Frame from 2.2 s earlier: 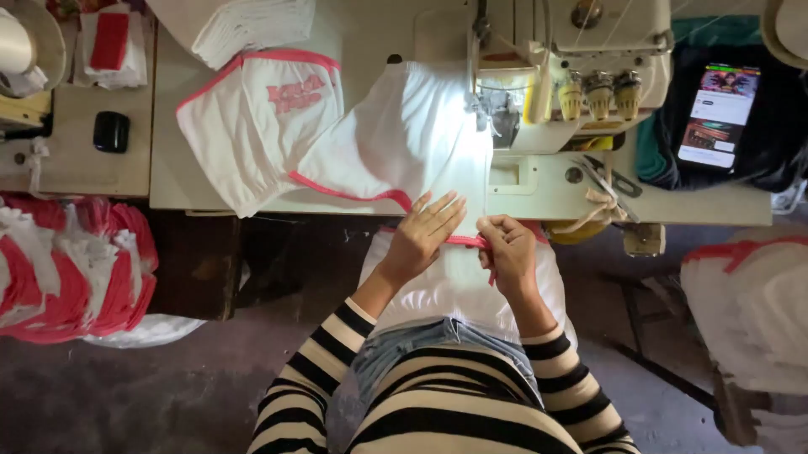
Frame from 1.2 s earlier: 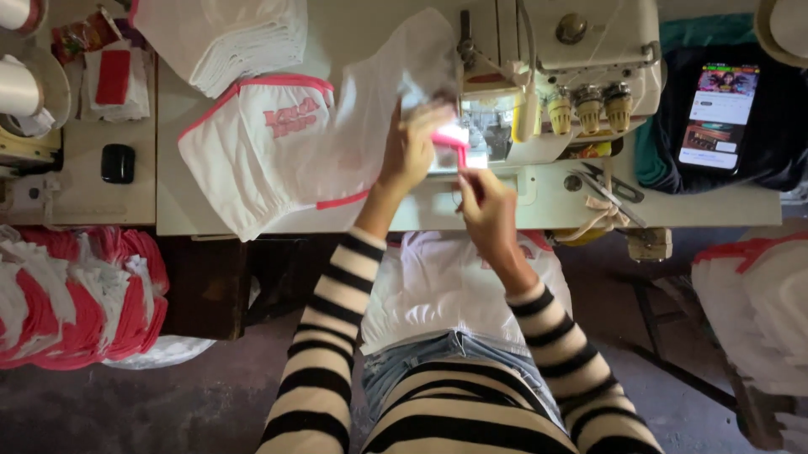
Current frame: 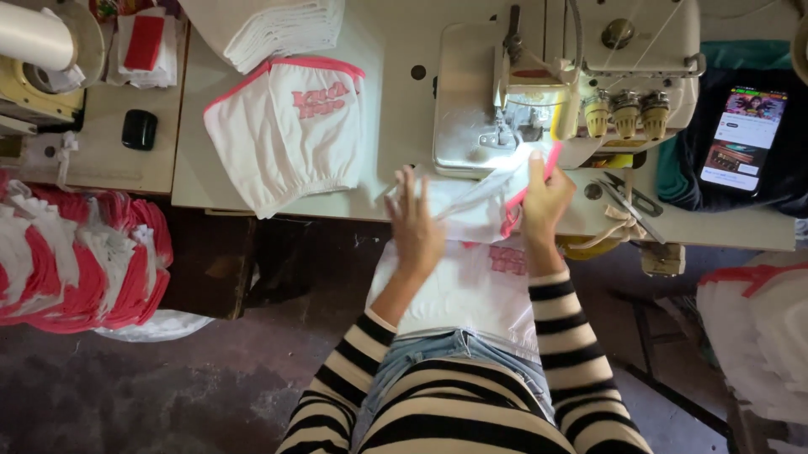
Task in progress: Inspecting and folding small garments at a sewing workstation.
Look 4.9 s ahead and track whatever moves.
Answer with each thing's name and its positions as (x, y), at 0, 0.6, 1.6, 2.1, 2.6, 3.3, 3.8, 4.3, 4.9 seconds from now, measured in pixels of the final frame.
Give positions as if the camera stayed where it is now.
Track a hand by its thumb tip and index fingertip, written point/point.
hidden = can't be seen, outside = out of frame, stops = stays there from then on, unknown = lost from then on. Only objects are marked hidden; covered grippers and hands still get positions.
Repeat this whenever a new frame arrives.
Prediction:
white shorts with pink trim: (470, 204) (414, 273) (296, 205) (272, 141) (319, 136) (330, 132) stops
left hand: (443, 220)/(426, 177) (411, 214)/(412, 185) (166, 179)/(177, 180) (253, 229)/(247, 216) (404, 188)/(391, 156) (244, 117)/(232, 105) (278, 99)/(269, 101) (288, 126)/(259, 129) (266, 139)/(273, 140)
right hand: (531, 158)/(524, 188) (464, 210)/(461, 211) (330, 108)/(338, 108) (340, 201)/(325, 189) (517, 265)/(515, 254) (563, 299)/(559, 288) (563, 305)/(557, 296) (560, 302)/(557, 293) (555, 299)/(550, 290)

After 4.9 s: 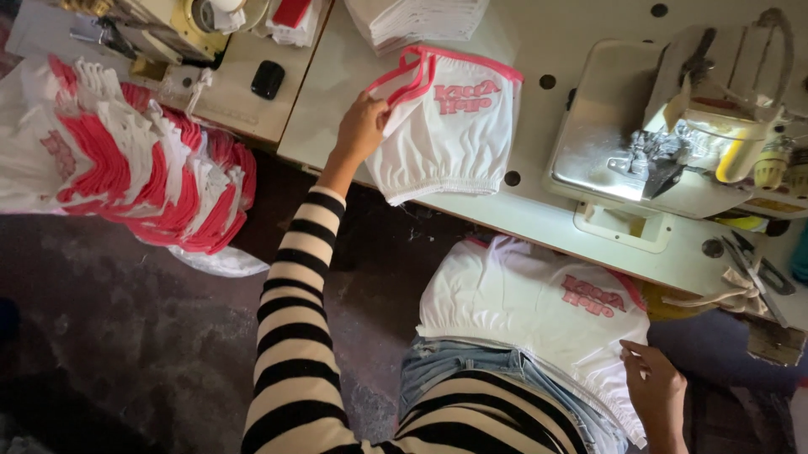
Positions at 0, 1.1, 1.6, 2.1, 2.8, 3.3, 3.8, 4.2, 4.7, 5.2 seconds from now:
white shorts with pink trim: (535, 309) (535, 309) (535, 309) (535, 309) (545, 295) (484, 280) (519, 241) (561, 254) (489, 168) (483, 180)
left hand: (378, 118)/(385, 121) (358, 115)/(332, 116) (403, 214)/(403, 214) (423, 292)/(424, 293) (448, 288)/(446, 282) (362, 199)/(377, 213) (589, 240)/(579, 232) (610, 266)/(591, 228) (616, 154)/(611, 138) (617, 155)/(620, 130)
right hand: (628, 355)/(623, 344) (637, 364)/(632, 351) (635, 356)/(630, 344) (671, 392)/(668, 381) (673, 385)/(677, 377) (662, 239)/(667, 239) (590, 236)/(596, 224) (640, 268)/(648, 252) (636, 173)/(633, 178) (640, 177)/(638, 181)

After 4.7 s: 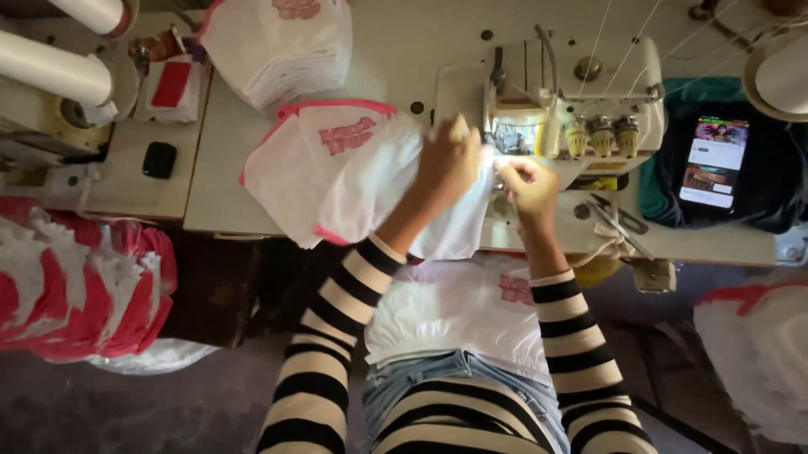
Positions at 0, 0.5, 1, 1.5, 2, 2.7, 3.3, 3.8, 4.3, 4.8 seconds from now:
white shorts with pink trim: (398, 189) (397, 198) (397, 188) (426, 197) (435, 197) (412, 182) (420, 170) (429, 175) (426, 170) (423, 153)
left hand: (480, 151)/(472, 139) (482, 151)/(476, 131) (485, 181)/(500, 173) (469, 118)/(480, 100) (471, 125)/(470, 124) (486, 187)/(478, 144) (502, 234)/(514, 234) (481, 256)/(486, 254) (479, 251)/(485, 239) (449, 199)/(477, 176)
right hand: (497, 162)/(497, 166) (509, 164)/(509, 168) (485, 214)/(482, 216) (488, 221)/(486, 227) (487, 221)/(487, 223) (491, 219)/(493, 225) (477, 259)/(482, 258) (486, 267)/(487, 249) (500, 235)/(497, 243) (502, 191)/(501, 202)

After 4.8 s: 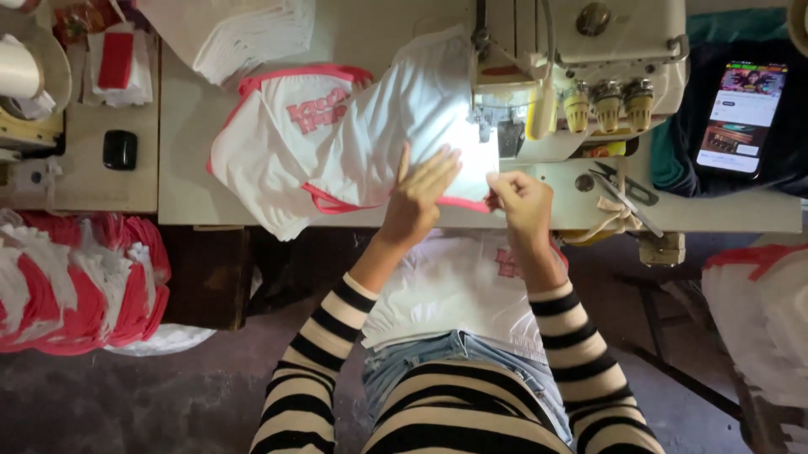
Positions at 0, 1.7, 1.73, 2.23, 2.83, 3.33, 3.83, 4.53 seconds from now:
white shorts with pink trim: (404, 129) (444, 193) (444, 193) (413, 269) (429, 249) (376, 264) (282, 146) (279, 131)
left hand: (432, 188)/(462, 162) (503, 246)/(489, 210) (497, 240)/(486, 208) (445, 203)/(451, 172) (381, 299)/(324, 264) (230, 261)/(229, 252) (231, 235)/(235, 236) (391, 342)/(389, 332)
right hand: (491, 175)/(490, 187) (517, 156)/(511, 169) (519, 157)/(511, 172) (479, 251)/(477, 242) (491, 248)/(507, 230) (397, 187)/(405, 176) (351, 185)/(330, 177) (552, 367)/(559, 355)

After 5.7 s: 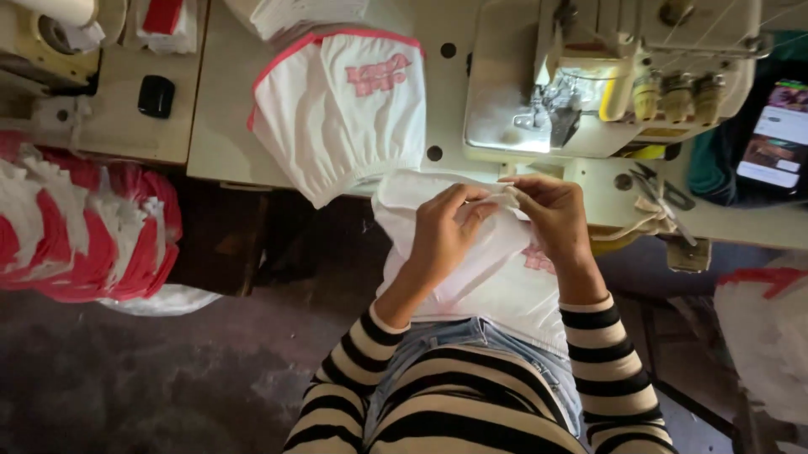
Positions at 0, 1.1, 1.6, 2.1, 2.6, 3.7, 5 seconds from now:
white shorts with pink trim: (442, 233) (422, 160) (436, 131) (445, 130) (441, 127) (460, 115) (490, 124)
left hand: (499, 206)/(490, 197) (517, 110)/(504, 106) (525, 106)/(520, 92) (523, 139)/(539, 131) (516, 114)/(531, 113) (555, 143)/(560, 137) (512, 235)/(518, 232)
right hand: (503, 191)/(504, 179) (535, 118)/(537, 119) (545, 121)/(544, 133) (511, 178)/(513, 185) (522, 175)/(519, 182) (514, 190)/(513, 194) (523, 238)/(515, 220)

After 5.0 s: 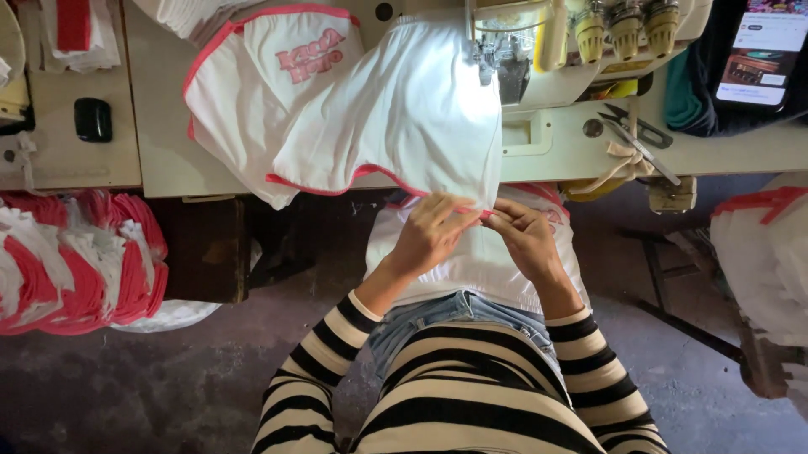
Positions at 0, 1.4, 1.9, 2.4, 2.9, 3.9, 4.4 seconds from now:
white shorts with pink trim: (404, 116) (389, 96) (382, 64) (388, 60) (395, 150) (400, 249) (416, 184)
left hand: (473, 217)/(479, 213) (440, 167)/(465, 143) (421, 108)/(460, 83) (433, 84)/(437, 47) (459, 200)/(439, 159) (405, 137)/(407, 133) (377, 225)/(338, 203)
right hand: (487, 216)/(479, 198) (488, 155)/(485, 168) (486, 97)/(499, 135) (479, 109)/(472, 137) (467, 137)/(466, 160) (448, 173)/(436, 164) (489, 176)/(498, 140)

